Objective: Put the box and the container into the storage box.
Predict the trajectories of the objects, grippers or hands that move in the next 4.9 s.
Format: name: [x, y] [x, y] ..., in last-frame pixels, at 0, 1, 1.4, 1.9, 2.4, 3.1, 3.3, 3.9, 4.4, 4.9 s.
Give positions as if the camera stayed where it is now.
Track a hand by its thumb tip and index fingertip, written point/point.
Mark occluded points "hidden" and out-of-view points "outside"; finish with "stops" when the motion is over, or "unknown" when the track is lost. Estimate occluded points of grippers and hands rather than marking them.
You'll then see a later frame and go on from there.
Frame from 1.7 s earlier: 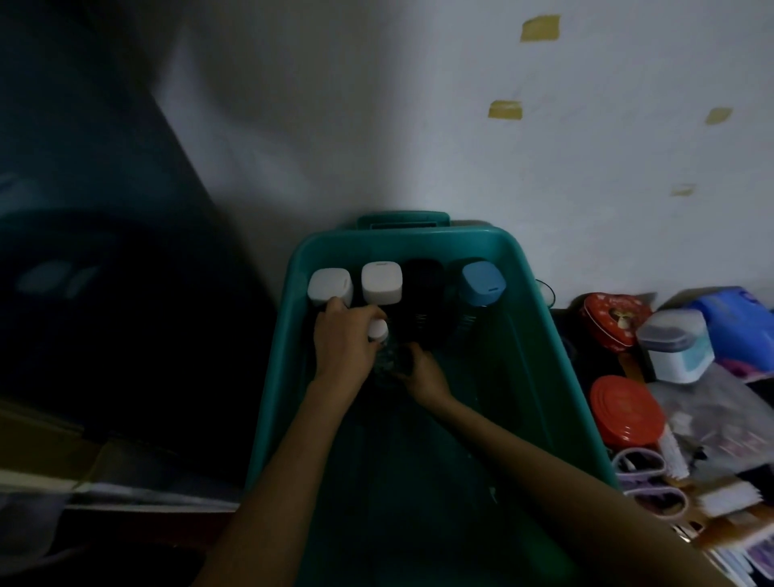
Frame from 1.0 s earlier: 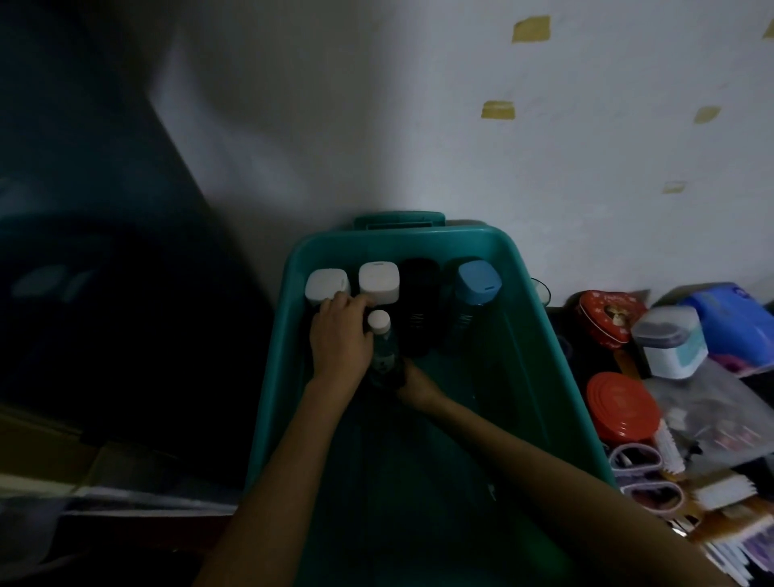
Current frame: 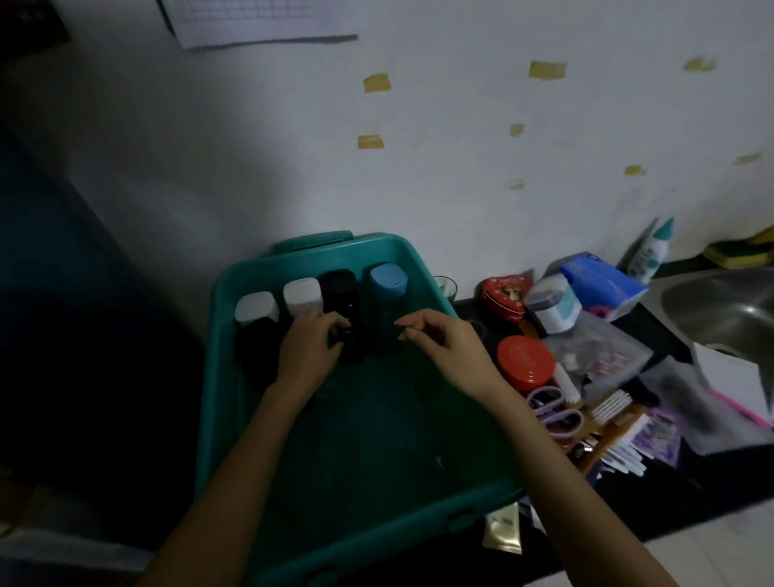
left hand: [339, 342]/[347, 323] [540, 366]/[556, 355] [532, 366]/[547, 356] [527, 314]/[538, 306] [516, 300]/[496, 294] [511, 296]/[492, 297] [509, 295]/[491, 298] [508, 294]/[498, 289] [508, 293]/[488, 289] [506, 284]/[478, 277]
right hand: [410, 335]/[400, 325] [589, 386]/[578, 379] [578, 378]/[567, 372] [558, 328]/[550, 321] [541, 312]/[536, 305] [510, 300]/[519, 295] [511, 290]/[517, 295] [523, 286]/[537, 302] [526, 281]/[530, 294] [523, 275]/[526, 281]

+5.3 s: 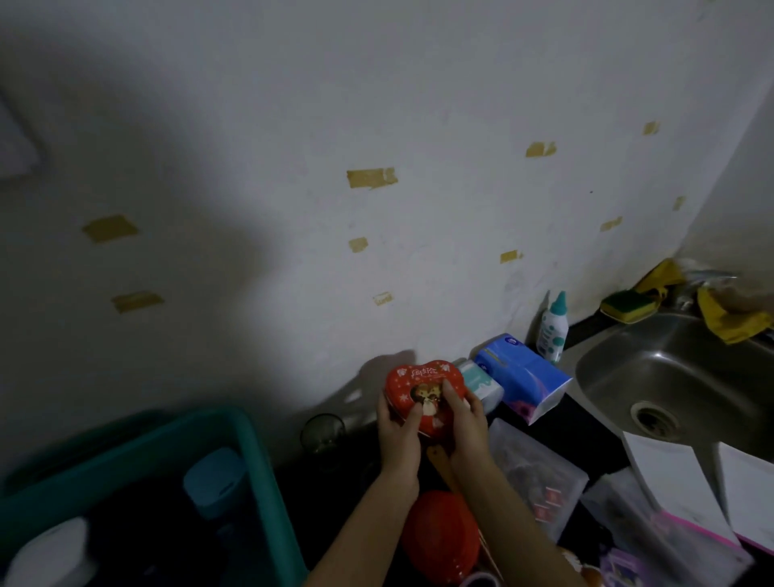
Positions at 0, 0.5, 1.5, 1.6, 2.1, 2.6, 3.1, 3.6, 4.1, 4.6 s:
red heart-shaped tin box: [424, 396] [403, 373] [110, 532] [117, 544] [111, 578] outside outside outside outside outside
left hand: [424, 405]/[391, 383] [390, 396]/[347, 349] outside outside/[7, 515] outside/[33, 529] outside/[100, 541] outside/[181, 581] outside outside outside
right hand: [440, 384]/[452, 383] [422, 373]/[441, 347] [113, 543]/[162, 452] [116, 557]/[161, 466] outside/[142, 478] outside/[48, 568] outside/[134, 568] outside outside/[211, 568] outside/[227, 569]

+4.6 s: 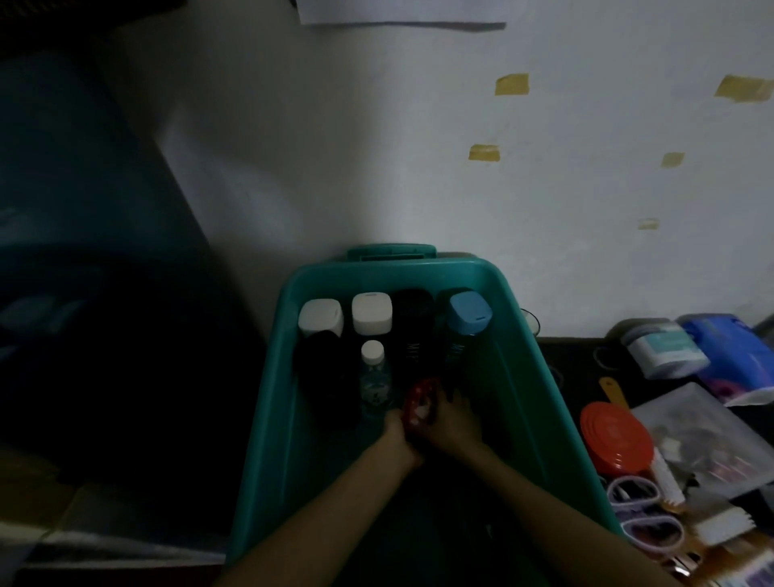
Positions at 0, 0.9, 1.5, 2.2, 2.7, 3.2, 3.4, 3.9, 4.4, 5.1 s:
red heart-shaped tin box: [420, 405] [428, 402] [431, 405] [438, 408] stops
round container with red lid: [616, 438] [616, 438] [616, 438] [616, 438] [616, 438] [616, 438] [616, 438] [613, 440] [601, 440] [596, 439]
left hand: [412, 404]/[435, 409] [414, 402]/[427, 407] [415, 399]/[425, 404] [435, 397]/[438, 394] [465, 357]/[476, 336] [700, 453]/[710, 422] [691, 448]/[694, 426] [643, 405]/[629, 380] [624, 420]/[610, 391] [626, 407]/[587, 397]
right hand: [405, 419]/[439, 375] [412, 407]/[448, 381] [418, 410]/[446, 382] [432, 395]/[434, 387] [539, 349]/[529, 334] [690, 448]/[683, 434] [720, 476]/[723, 461] [670, 475]/[684, 459] [647, 446]/[662, 436] [650, 436]/[652, 427]

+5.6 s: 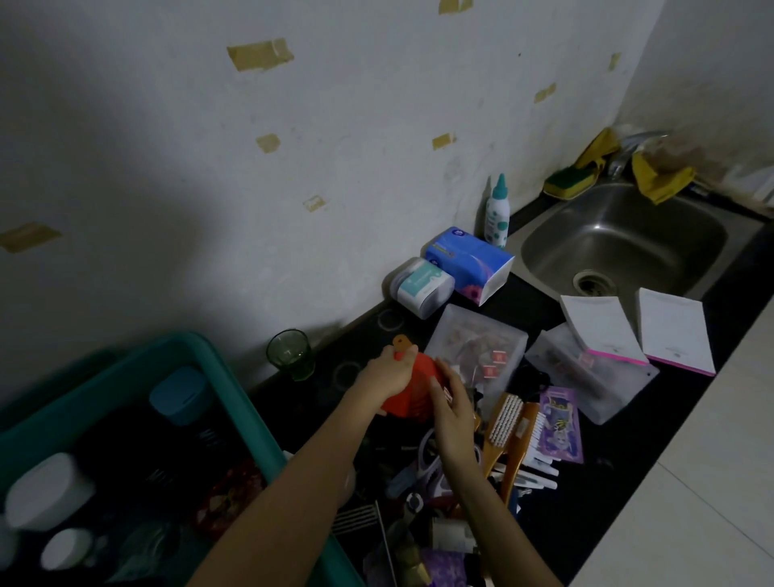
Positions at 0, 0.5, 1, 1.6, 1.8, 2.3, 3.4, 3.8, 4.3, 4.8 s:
round container with red lid: [411, 385] [428, 357] [435, 335] [431, 306] [374, 303] [129, 415] [186, 446] [221, 472] [233, 477] [235, 468]
left hand: [413, 341]/[394, 348] [408, 322]/[408, 327] [413, 299]/[413, 318] [407, 291]/[409, 295] [328, 297]/[337, 292] outside/[69, 422] [111, 466]/[120, 465] [161, 498]/[176, 488] [202, 510]/[200, 492] [193, 502]/[218, 485]
right hand: [432, 377]/[435, 357] [454, 351]/[462, 327] [467, 321]/[482, 294] [473, 305]/[467, 290] [408, 304]/[403, 289] [153, 418]/[156, 421] [124, 507]/[171, 461] [172, 522]/[219, 464] [197, 518]/[233, 475] [211, 505]/[240, 478]

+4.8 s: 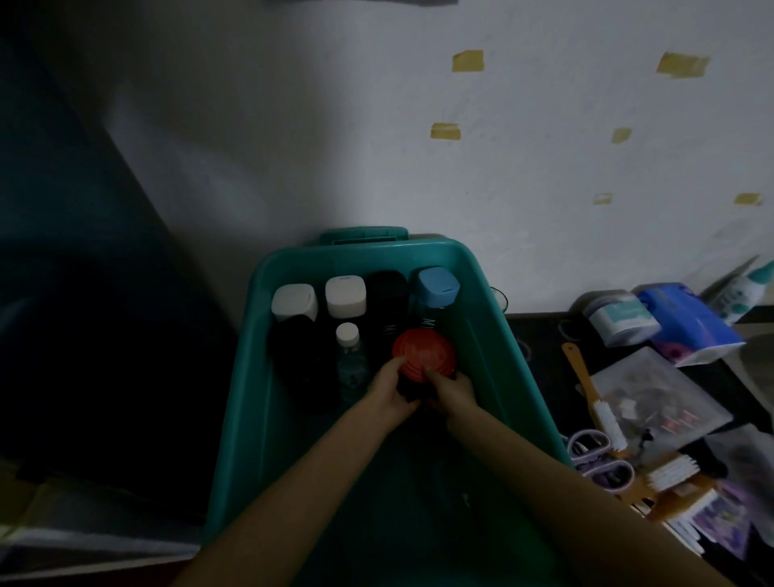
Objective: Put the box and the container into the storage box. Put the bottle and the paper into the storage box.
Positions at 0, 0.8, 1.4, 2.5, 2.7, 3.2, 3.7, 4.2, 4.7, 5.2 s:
left hand: [414, 359]/[420, 361] [409, 363]/[417, 357] [425, 354]/[404, 322] [695, 540]/[705, 518] [701, 539]/[710, 512] [700, 562]/[693, 530] [699, 528]/[690, 504] [705, 456]/[696, 436] [681, 407]/[665, 393] [636, 335]/[606, 286]
right hand: [422, 370]/[434, 367] [421, 371]/[433, 367] [448, 337]/[457, 317] [741, 550]/[735, 532] [750, 548]/[739, 527] [747, 501]/[747, 485] [743, 473]/[739, 456] [722, 435]/[715, 418] [675, 397]/[669, 384] [667, 351]/[664, 338]

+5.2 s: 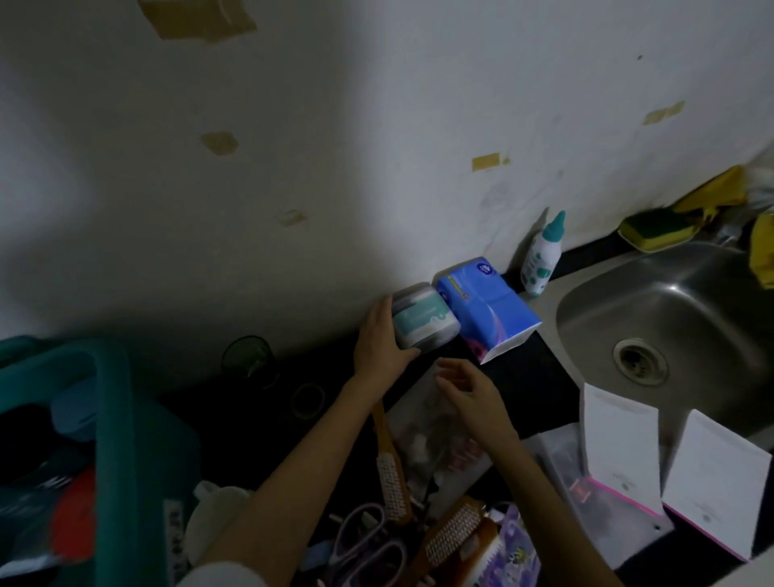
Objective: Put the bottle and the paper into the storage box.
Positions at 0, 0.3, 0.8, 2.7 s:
clear cotton swab box with teal label: [424, 318] [427, 317] [425, 325] [298, 541]
left hand: [420, 351]/[384, 295] [426, 353]/[389, 291] [427, 354]/[400, 309] outside
right hand: [437, 377]/[433, 361] [435, 363]/[434, 348] [440, 342]/[436, 337] [319, 552]/[305, 491]

